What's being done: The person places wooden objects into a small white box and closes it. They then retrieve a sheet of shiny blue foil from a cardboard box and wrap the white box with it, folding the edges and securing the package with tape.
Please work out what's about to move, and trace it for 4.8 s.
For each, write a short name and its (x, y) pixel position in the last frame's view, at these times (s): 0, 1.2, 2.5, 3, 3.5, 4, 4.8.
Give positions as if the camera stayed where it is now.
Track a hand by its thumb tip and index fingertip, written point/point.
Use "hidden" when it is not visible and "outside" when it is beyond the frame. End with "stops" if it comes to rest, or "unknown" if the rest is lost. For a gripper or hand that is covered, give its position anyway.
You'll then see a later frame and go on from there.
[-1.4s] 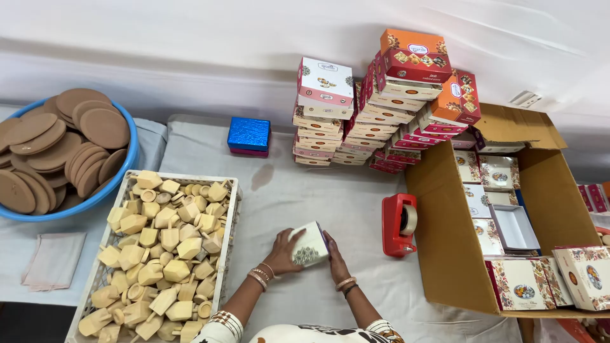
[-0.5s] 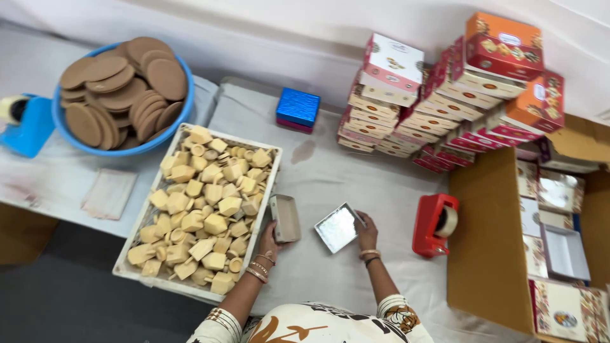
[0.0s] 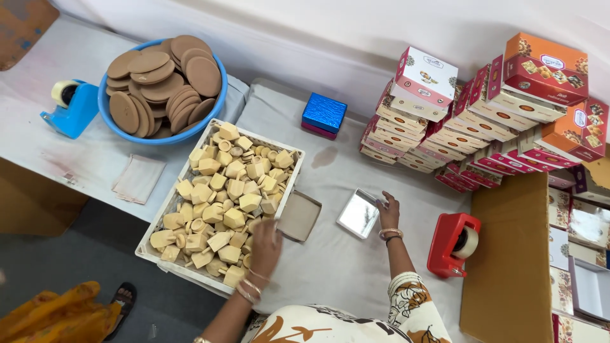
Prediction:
faceted wooden spinning top: hidden hidden hidden (284, 158) (347, 207) (359, 203) (350, 208)
left hand: (280, 232)/(277, 219) (344, 233)/(350, 220) (280, 186)/(281, 182) (285, 166)/(279, 147) (344, 215)/(351, 200) (364, 209)/(359, 193) (348, 217)/(346, 208)
right hand: (377, 201)/(383, 190) (362, 232)/(365, 221) (368, 238)/(374, 227) (364, 239)/(368, 229) (364, 239)/(370, 229) (360, 229)/(369, 220) (354, 213)/(359, 203)

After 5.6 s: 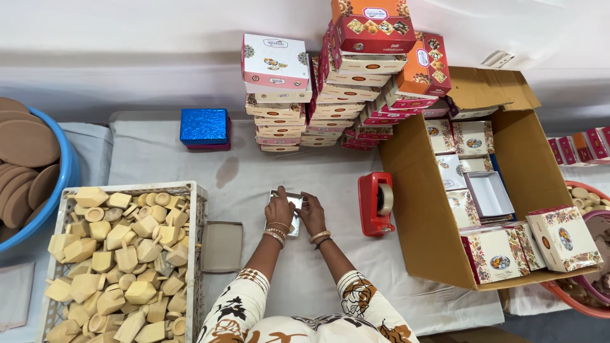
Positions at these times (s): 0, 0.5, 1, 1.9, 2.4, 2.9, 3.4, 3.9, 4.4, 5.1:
small round wooden piece: hidden hidden hidden hidden hidden hidden (206, 194) (291, 226) (297, 227) (285, 224)
small round wooden cap: hidden hidden hidden hidden hidden hidden (201, 194) (285, 226) (285, 229) (274, 225)
left hand: (290, 202)/(282, 193) (284, 201)/(277, 187) (282, 193)/(287, 187) (207, 245)/(206, 239) (177, 186)/(170, 178) (167, 185)/(153, 179) (211, 200)/(198, 191) (284, 237)/(280, 223) (284, 227)/(280, 219) (269, 227)/(272, 217)
right hand: (295, 209)/(301, 191) (296, 204)/(300, 183) (297, 200)/(302, 180) (316, 211)/(319, 200) (308, 228)/(308, 220) (325, 240)/(325, 232) (307, 238)/(305, 228) (290, 232)/(293, 216) (293, 235)/(297, 219) (282, 235)/(282, 217)

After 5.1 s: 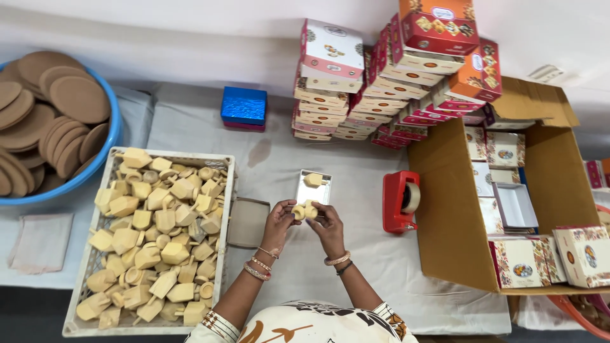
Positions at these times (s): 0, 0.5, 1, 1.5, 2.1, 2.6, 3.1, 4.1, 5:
small round wooden piece: (311, 212) (300, 213) (298, 219) (305, 222) (313, 226) (310, 218) (309, 218) (311, 220) (318, 218)
small round wooden cap: (298, 212) (294, 215) (236, 191) hidden hidden hidden hidden hidden hidden
small round wooden cap: hidden hidden hidden hidden hidden (252, 193) (304, 219) (310, 218) (312, 218)
left hand: (293, 213)/(297, 203) (295, 218)/(296, 204) (240, 199)/(234, 185) (200, 181)/(197, 173) (167, 169)/(168, 162) (246, 195)/(250, 185) (303, 217)/(307, 210) (307, 225)/(309, 211) (315, 226)/(315, 208)
right hand: (307, 222)/(310, 204) (299, 223)/(297, 204) (300, 225)/(298, 210) (308, 220)/(306, 214) (316, 224)/(313, 219) (310, 226)/(310, 210) (311, 227)/(311, 207) (313, 228)/(317, 212) (323, 220)/(322, 213)

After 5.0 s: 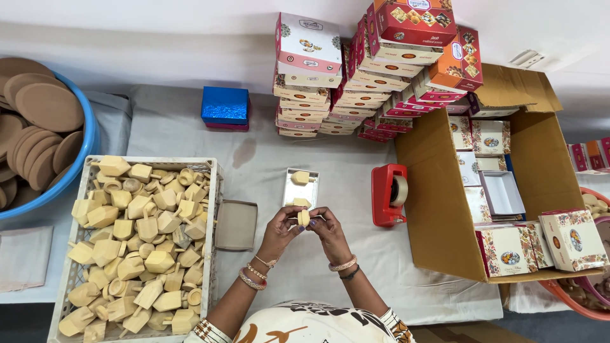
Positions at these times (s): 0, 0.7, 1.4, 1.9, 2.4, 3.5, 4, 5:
small round wooden piece: (306, 218) (305, 221) (297, 236) (293, 237) (296, 234) (303, 192) stops
small round wooden cap: (300, 218) (301, 221) (294, 237) (290, 237) (293, 236) (302, 192) stops
left hand: (304, 226)/(303, 209) (306, 232)/(305, 209) (299, 246)/(295, 228) (296, 245)/(289, 231) (297, 244)/(292, 231) (297, 222)/(303, 208) (298, 227)/(301, 213) (302, 207)/(293, 185)
right hand: (312, 220)/(311, 213) (312, 224)/(308, 213) (304, 230)/(301, 227) (301, 231)/(300, 226) (298, 239)/(299, 227) (299, 195)/(300, 184) (297, 197)/(299, 187) (307, 191)/(307, 188)

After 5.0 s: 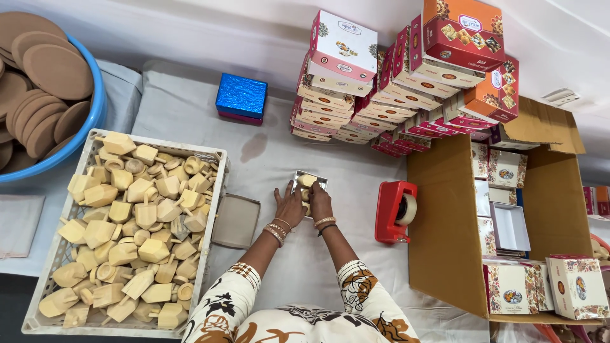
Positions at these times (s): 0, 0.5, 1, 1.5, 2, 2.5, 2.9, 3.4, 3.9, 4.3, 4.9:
white patterned box lid: (235, 221) (235, 221) (284, 212) (310, 195) (303, 197) (305, 195) (309, 194) (313, 189) stops
small silver-lined box base: (308, 191) (308, 191) (311, 198) (305, 215) hidden hidden hidden hidden hidden hidden hidden
left hand: (304, 208)/(298, 184) (272, 229)/(263, 218) (272, 225)/(270, 215) (286, 196)/(283, 190) (281, 203)/(278, 193) (293, 204)/(286, 183) (305, 217)/(291, 183) (309, 207)/(302, 176) (313, 216)/(312, 187) (325, 232)/(330, 212) (380, 313)/(384, 312)
right hand: (311, 192)/(312, 190) (325, 190)/(331, 188) (322, 191)/(326, 188) (322, 192)/(328, 180) (313, 189)/(319, 181) (312, 194)/(322, 178) (335, 252)/(339, 241) outside outside outside outside

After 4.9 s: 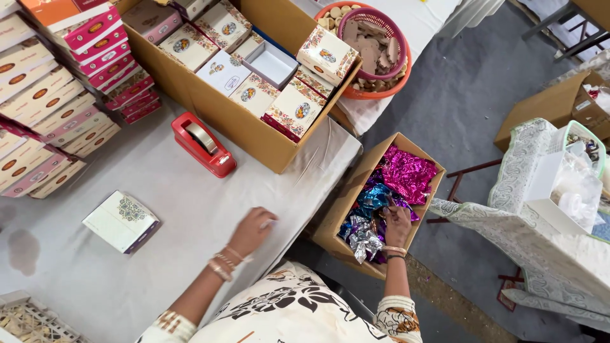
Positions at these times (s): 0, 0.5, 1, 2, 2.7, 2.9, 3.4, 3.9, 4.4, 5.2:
copper foil sheet: (354, 217) (353, 216) (295, 199) (168, 216) (187, 219) (196, 216) (199, 212) (203, 209) (204, 207) (201, 212)
purple and silver foil sheet: (363, 238) (363, 238) (363, 238) (363, 238) (363, 238) (363, 238) (361, 241) (369, 222) (394, 194) (332, 209)
left hand: (272, 225)/(274, 221) (338, 248)/(347, 237) (280, 203)/(281, 200) (124, 259)/(114, 258) (171, 261)/(158, 239) (182, 252)/(170, 232) (185, 249)/(173, 231) (195, 240)/(188, 227) (197, 231)/(197, 220) (300, 223)/(305, 220)
right hand: (386, 209)/(390, 209) (360, 215)/(364, 214) (305, 210)/(303, 194) (199, 172)/(203, 175) (277, 196)/(275, 191) (369, 212)/(370, 213) (369, 247)/(369, 238) (371, 211)/(378, 201) (415, 193)/(419, 197) (339, 228)/(336, 221)

